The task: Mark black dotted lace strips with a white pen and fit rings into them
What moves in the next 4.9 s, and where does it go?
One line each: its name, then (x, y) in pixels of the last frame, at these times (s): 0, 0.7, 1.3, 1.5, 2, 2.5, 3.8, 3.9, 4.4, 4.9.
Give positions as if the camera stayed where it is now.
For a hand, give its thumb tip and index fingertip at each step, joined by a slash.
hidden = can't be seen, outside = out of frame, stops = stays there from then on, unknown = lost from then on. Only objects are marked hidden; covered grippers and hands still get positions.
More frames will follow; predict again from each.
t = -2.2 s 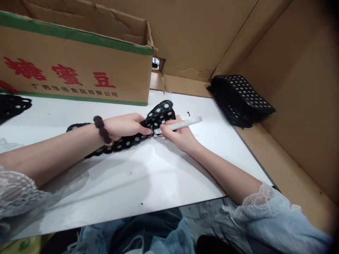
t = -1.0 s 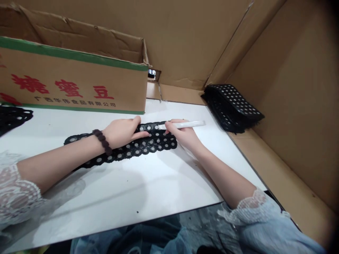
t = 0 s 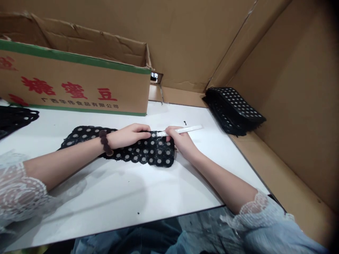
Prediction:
white pen: (179, 131) (176, 132) (167, 120) (157, 121) (145, 145) (144, 151) (147, 151) (149, 155) (151, 153) (153, 150)
black dotted lace strip: (119, 149) (116, 143) stops
left hand: (152, 133)/(149, 139) (155, 136)/(152, 132) (147, 120)/(143, 115) (143, 114)/(140, 108) (144, 122)/(159, 127) (150, 131)/(158, 145) (150, 138)/(161, 152) (153, 142)/(163, 157) (153, 146)/(159, 141) (151, 145)/(149, 144)
right hand: (167, 131)/(169, 140) (163, 128)/(162, 141) (176, 119)/(167, 128) (168, 127)/(165, 136) (146, 155)/(143, 162) (143, 162)/(145, 175) (144, 159)/(143, 164) (149, 155)/(148, 168) (153, 143)/(145, 162) (154, 144)/(146, 156)

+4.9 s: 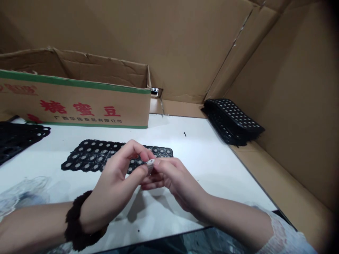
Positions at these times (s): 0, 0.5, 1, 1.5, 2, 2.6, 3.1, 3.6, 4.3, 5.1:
white pen: (150, 167) (149, 167) (149, 165) (149, 166) (149, 164) (149, 165) (150, 160) (185, 144) (170, 149) (178, 148)
left hand: (149, 162)/(146, 162) (148, 165)/(146, 163) (147, 164)/(142, 166) (147, 164)/(141, 169) (147, 161)/(142, 164) (146, 161)/(144, 164) (147, 158)/(144, 159) (150, 149)/(153, 143) (146, 146)/(152, 146) (154, 147)/(154, 149)
right hand: (151, 161)/(144, 173) (148, 163)/(143, 176) (149, 162)/(144, 175) (148, 165)/(144, 178) (149, 161)/(144, 174) (151, 161)/(146, 174) (150, 160)/(143, 172) (184, 125)/(178, 126) (161, 149)/(164, 140) (172, 146)/(172, 145)

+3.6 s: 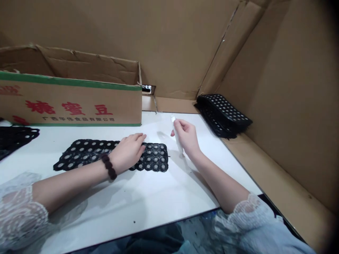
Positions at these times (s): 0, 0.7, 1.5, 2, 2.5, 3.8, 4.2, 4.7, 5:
white pen: (177, 138) (163, 143) (172, 141) (170, 144) (163, 148) (171, 150) (171, 147) (171, 146) (165, 153)
left hand: (144, 145)/(147, 139) (141, 142)/(147, 141) (148, 142)/(149, 144) (148, 142)/(148, 145) (148, 143)/(149, 144) (148, 149)/(149, 150) stops
right hand: (176, 120)/(171, 121) (156, 143)/(158, 135) (165, 140)/(165, 139) (162, 142)/(162, 142) (156, 144)/(156, 143) (162, 147)/(165, 145) (162, 145)/(166, 143) (162, 144)/(166, 142) (159, 150)/(161, 148)

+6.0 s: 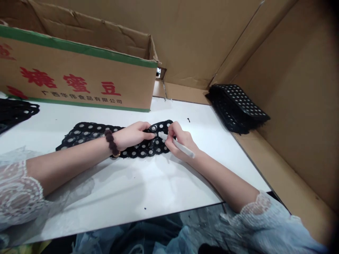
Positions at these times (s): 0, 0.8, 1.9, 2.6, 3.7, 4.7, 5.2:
white pen: (176, 144) (180, 133) (184, 136) (184, 134) (177, 139) (181, 136) (181, 137)
left hand: (158, 135)/(154, 137) (155, 133)/(159, 133) (159, 148)/(152, 142) (157, 143)/(153, 143) (158, 140)/(153, 140) (155, 145)/(147, 143) (154, 145)/(144, 145)
right hand: (170, 138)/(172, 136) (169, 131)/(165, 140) (176, 141)/(177, 148) (174, 137)/(177, 144) (168, 136)/(175, 143) (171, 139)/(173, 145) (170, 138)/(172, 146)

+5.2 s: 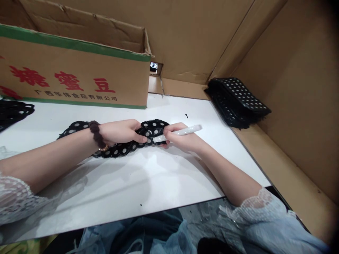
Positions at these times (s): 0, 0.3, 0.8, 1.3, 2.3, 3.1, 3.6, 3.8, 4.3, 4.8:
white pen: (177, 133) (171, 142) (180, 130) (181, 125) (185, 122) (182, 131) (181, 127) (181, 129) (171, 140) (182, 129)
black dotted lace strip: (114, 139) (112, 139) (116, 139) (112, 140) (108, 140) stops
left hand: (150, 141)/(140, 142) (152, 140)/(141, 141) (152, 142)/(145, 140) (151, 137)/(141, 128) (155, 127)/(152, 133) (154, 128)/(153, 133) (154, 128)/(153, 134) (154, 128)/(152, 133) (155, 129)/(152, 134) (153, 127)/(154, 122)
right hand: (166, 135)/(168, 142) (161, 134)/(165, 143) (167, 129)/(168, 141) (171, 123)/(169, 132) (174, 119)/(176, 128) (167, 127)/(173, 134) (166, 123)/(172, 133) (166, 123)/(171, 134) (161, 127)/(165, 133) (166, 122)/(171, 133)

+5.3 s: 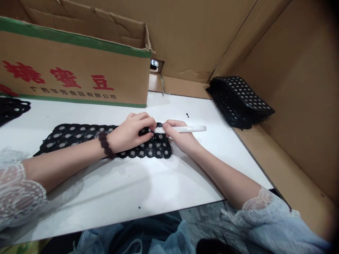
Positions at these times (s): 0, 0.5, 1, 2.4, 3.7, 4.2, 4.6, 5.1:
white pen: (180, 129) (183, 125) (183, 128) (184, 129) (183, 136) (171, 144) (181, 131) (173, 122)
left hand: (152, 133)/(153, 132) (150, 130)/(150, 130) (157, 139)/(156, 136) (156, 133)/(154, 134) (157, 142)/(156, 141) (157, 139)/(156, 135) (155, 137)/(153, 135) (156, 138)/(153, 115)
right hand: (164, 124)/(170, 136) (168, 123)/(172, 132) (167, 130)/(175, 137) (166, 130)/(174, 138) (164, 134)/(176, 138) (162, 137)/(167, 141) (164, 128)/(175, 136) (163, 125)/(164, 132)

